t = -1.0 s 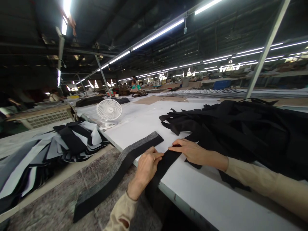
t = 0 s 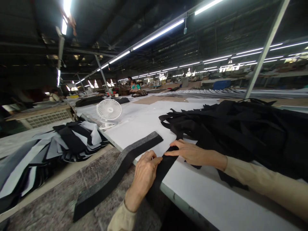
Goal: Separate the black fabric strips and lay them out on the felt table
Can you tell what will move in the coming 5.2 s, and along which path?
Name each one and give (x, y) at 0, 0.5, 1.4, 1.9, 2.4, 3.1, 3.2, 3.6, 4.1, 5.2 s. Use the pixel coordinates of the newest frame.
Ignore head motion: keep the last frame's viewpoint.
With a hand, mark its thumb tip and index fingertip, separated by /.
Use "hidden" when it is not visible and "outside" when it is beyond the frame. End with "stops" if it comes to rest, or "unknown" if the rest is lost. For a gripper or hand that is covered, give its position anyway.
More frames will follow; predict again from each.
black fabric strip: (167, 163) (169, 160) (170, 156) (171, 155) (177, 143) (177, 140) (177, 142) (176, 142) (175, 143) (168, 133)
left hand: (158, 159)/(164, 160) (164, 152)/(166, 150) (162, 156)/(164, 155) (159, 158)/(163, 162) (154, 162)/(155, 159) (153, 160)/(157, 163) (153, 159)/(157, 161) (151, 163)/(152, 164) (150, 167)/(154, 169) (151, 148)/(151, 144)
right hand: (186, 152)/(166, 154) (181, 150)/(167, 148) (179, 153)/(164, 152) (177, 152)/(163, 153) (170, 158)/(160, 155) (167, 156)/(155, 156) (165, 158)/(154, 159) (165, 161)/(155, 162) (170, 161)/(153, 165) (174, 149)/(166, 144)

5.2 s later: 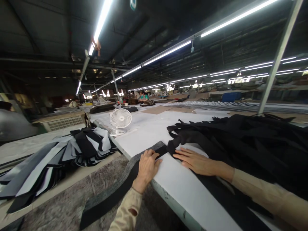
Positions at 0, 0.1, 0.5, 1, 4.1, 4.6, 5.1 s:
black fabric strip with grey band: (128, 172) (128, 172) (128, 171) (128, 171) (136, 167) stops
left hand: (160, 159)/(160, 155) (161, 158)/(160, 154) (162, 154)/(163, 153) (158, 151)/(161, 151) unknown
right hand: (183, 162)/(175, 156) (188, 157)/(179, 152) (196, 148)/(187, 142) (176, 147)/(168, 146) (169, 152)/(165, 150) (170, 149)/(167, 147) (160, 173)/(156, 162)

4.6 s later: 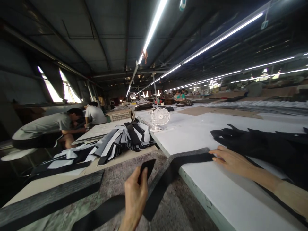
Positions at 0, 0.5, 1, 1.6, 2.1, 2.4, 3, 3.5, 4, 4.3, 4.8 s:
long black fabric strip with grey edge: (103, 212) (144, 217) (165, 210) (174, 197) (173, 196) (173, 198) (178, 197) (199, 212) (207, 213) (209, 214) (215, 210)
left hand: (146, 169)/(147, 173) (210, 200)/(215, 189) (217, 182)/(217, 177) (230, 180)/(239, 183) (229, 179)/(237, 183) (223, 178)/(236, 184) (233, 178)/(241, 183) (218, 180)/(228, 186) (225, 177)/(231, 184) (220, 180)/(223, 177) (216, 183)/(223, 190)
right hand: (215, 157)/(210, 153) (203, 178)/(197, 165) (226, 187)/(208, 168) (249, 180)/(240, 181) (248, 179)/(245, 183) (247, 179)/(246, 185) (255, 181)/(234, 175) (261, 193)/(230, 181) (259, 178)/(238, 171) (248, 185)/(231, 174) (253, 191)/(227, 182)

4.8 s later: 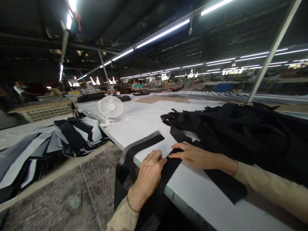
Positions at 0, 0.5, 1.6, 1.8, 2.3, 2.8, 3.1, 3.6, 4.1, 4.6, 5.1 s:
long black fabric strip with grey edge: (161, 183) (163, 179) (167, 174) (168, 172) (171, 167) (168, 169) (174, 161) (171, 164) (173, 161) (174, 160) (176, 148)
left hand: (162, 161)/(167, 163) (163, 160)/(164, 156) (161, 164)/(165, 163) (160, 165)/(165, 165) (169, 156)/(170, 157) (161, 166)/(164, 166) (161, 164)/(164, 166) (164, 156)/(166, 156) (163, 159)/(168, 162) (164, 162)/(166, 161) (166, 157)/(167, 160)
right hand: (184, 155)/(170, 156) (180, 153)/(170, 151) (179, 152)/(170, 150) (179, 155)/(169, 155) (177, 154)/(168, 149) (177, 164)/(167, 158) (182, 146)/(176, 143) (177, 154)/(169, 151) (176, 154)/(167, 153) (176, 155)/(168, 151) (173, 158)/(164, 157)

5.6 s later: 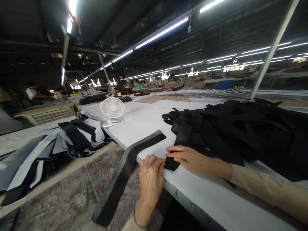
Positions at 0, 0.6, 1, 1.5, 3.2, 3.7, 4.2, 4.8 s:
long black fabric strip with grey edge: (180, 142) (182, 143) (184, 145) (186, 143) (177, 147) (174, 155) (172, 162) (180, 154)
left hand: (161, 161)/(166, 161) (159, 161)/(158, 159) (157, 166)/(159, 165) (157, 165)/(159, 166) (159, 168)/(163, 167) unknown
right hand: (176, 158)/(166, 156) (173, 159)/(164, 157) (170, 163)/(161, 160) (166, 162)/(163, 165) unknown

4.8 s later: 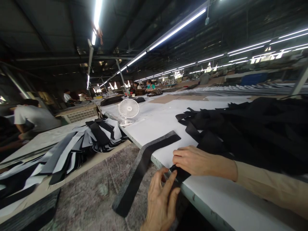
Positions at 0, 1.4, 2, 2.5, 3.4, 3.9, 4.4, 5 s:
long black fabric strip with grey edge: (197, 157) (195, 171) (186, 175) (178, 174) (177, 170) (183, 169) (189, 168) (198, 163)
left hand: (174, 188)/(177, 172) (171, 168)/(165, 162) (166, 164)/(167, 170) (163, 165)/(166, 172) (159, 166)/(157, 162) unknown
right hand: (178, 163)/(180, 166) (172, 160)/(168, 162) (170, 164)/(167, 165) (168, 165)/(167, 166) (179, 165)/(176, 171) unknown

